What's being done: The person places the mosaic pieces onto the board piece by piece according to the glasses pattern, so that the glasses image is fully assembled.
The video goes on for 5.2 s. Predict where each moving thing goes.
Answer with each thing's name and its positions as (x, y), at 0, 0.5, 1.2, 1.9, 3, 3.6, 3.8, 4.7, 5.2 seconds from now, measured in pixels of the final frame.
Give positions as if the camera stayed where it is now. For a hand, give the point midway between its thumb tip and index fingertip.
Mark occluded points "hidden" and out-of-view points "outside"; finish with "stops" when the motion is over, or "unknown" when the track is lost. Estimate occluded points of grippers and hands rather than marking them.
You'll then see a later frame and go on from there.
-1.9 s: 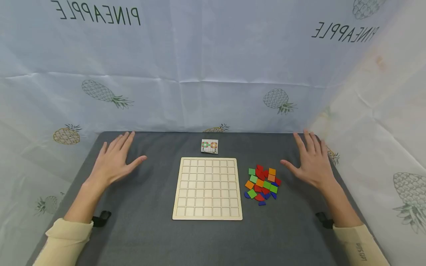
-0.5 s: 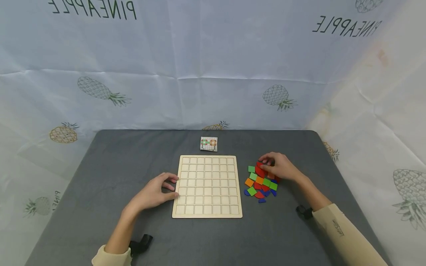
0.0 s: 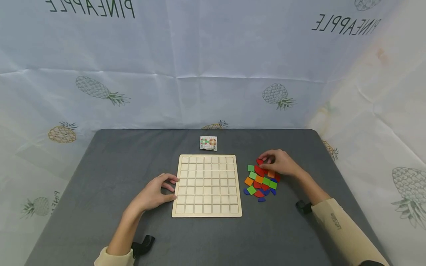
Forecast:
red quarter-circle mosaic piece: (260, 162) (260, 161) (260, 161) (248, 161) (233, 167) stops
right hand: (262, 165) (262, 165) (262, 165) (250, 165) (233, 170) (231, 165) stops

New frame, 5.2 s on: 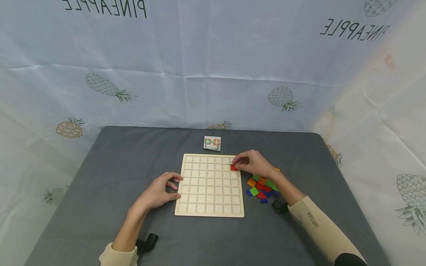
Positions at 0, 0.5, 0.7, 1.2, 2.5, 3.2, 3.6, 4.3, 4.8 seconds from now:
bright orange square mosaic piece: (278, 169) hidden hidden hidden (274, 168) (265, 162) (252, 161) (230, 165) (226, 167)
right hand: (234, 167) (246, 165) (253, 166) (271, 170) (278, 171) (268, 166) (255, 165) (230, 168) (227, 168)

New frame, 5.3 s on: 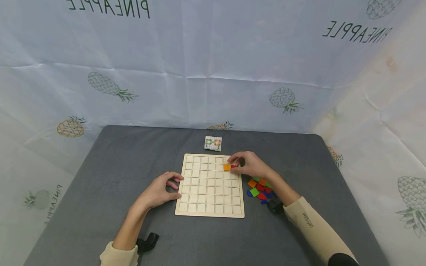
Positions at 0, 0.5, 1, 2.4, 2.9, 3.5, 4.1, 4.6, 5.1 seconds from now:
red quarter-circle mosaic piece: (261, 172) (261, 172) (261, 172) (262, 166) (262, 165) (247, 161) (225, 164) (220, 167) (220, 167)
right hand: (230, 169) (244, 167) (258, 172) (265, 168) (264, 168) (248, 165) (226, 167) (221, 169) (219, 170)

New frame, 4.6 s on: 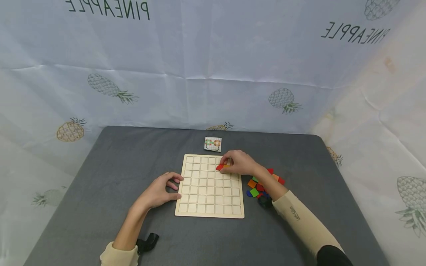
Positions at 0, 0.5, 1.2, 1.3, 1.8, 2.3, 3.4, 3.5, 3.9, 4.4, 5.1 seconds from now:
pale orange square mosaic piece: (276, 177) (276, 177) (276, 177) (276, 177) (276, 177) (276, 177) (274, 176) (275, 175) (276, 174) (276, 172) (253, 166)
right hand: (221, 170) (219, 171) (220, 170) (221, 171) (232, 167) (247, 166) (273, 175) (274, 174) (278, 176) (278, 175) (255, 170)

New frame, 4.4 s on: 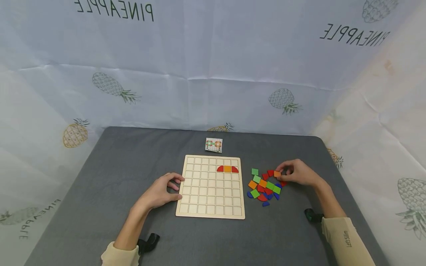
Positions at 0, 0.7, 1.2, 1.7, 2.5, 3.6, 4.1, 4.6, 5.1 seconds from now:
pale orange square mosaic piece: (277, 174) (255, 167) (230, 166) (221, 172) stops
right hand: (279, 177) (256, 171) (231, 170) (221, 175) (219, 175) (259, 170) (269, 173) stops

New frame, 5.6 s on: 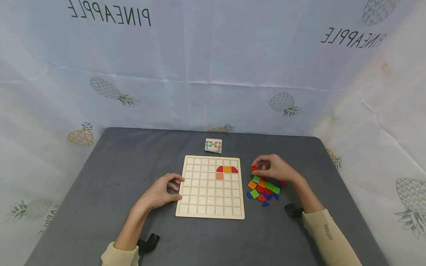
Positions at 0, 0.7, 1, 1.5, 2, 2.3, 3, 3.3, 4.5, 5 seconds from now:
red quarter-circle mosaic piece: (255, 168) (233, 172) (228, 175) (224, 174) (219, 180) (219, 184) stops
right hand: (254, 173) (231, 177) (226, 179) (223, 177) (220, 184) (219, 187) (220, 189) (221, 189) (250, 179) (263, 182)

